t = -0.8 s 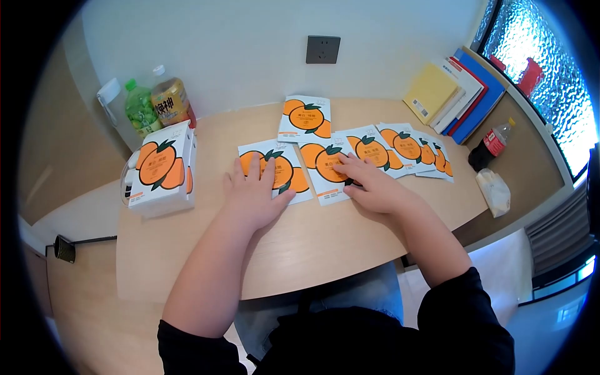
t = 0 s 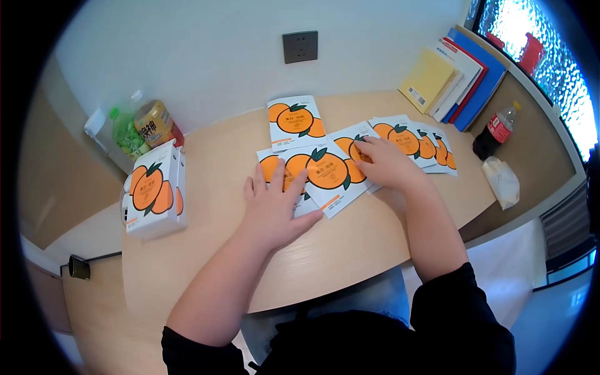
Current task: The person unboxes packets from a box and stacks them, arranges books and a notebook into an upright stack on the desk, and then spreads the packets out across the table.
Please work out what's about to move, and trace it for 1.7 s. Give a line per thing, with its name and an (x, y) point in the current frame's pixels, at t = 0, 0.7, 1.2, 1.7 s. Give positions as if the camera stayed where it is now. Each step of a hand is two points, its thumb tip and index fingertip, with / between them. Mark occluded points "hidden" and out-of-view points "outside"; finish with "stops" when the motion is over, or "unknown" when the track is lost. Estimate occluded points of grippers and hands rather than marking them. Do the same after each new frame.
stack of white orange-print packets: (295, 122) (300, 118) (305, 117) (265, 83)
white orange-print packet: (287, 183) (303, 176) stops
left hand: (315, 214)/(300, 172) (301, 120)/(277, 114) (304, 121)/(280, 112) (269, 85)/(244, 77)
right hand: (360, 162)/(359, 145) (338, 177)/(345, 149) (337, 176)/(346, 148) (340, 174)/(350, 148)

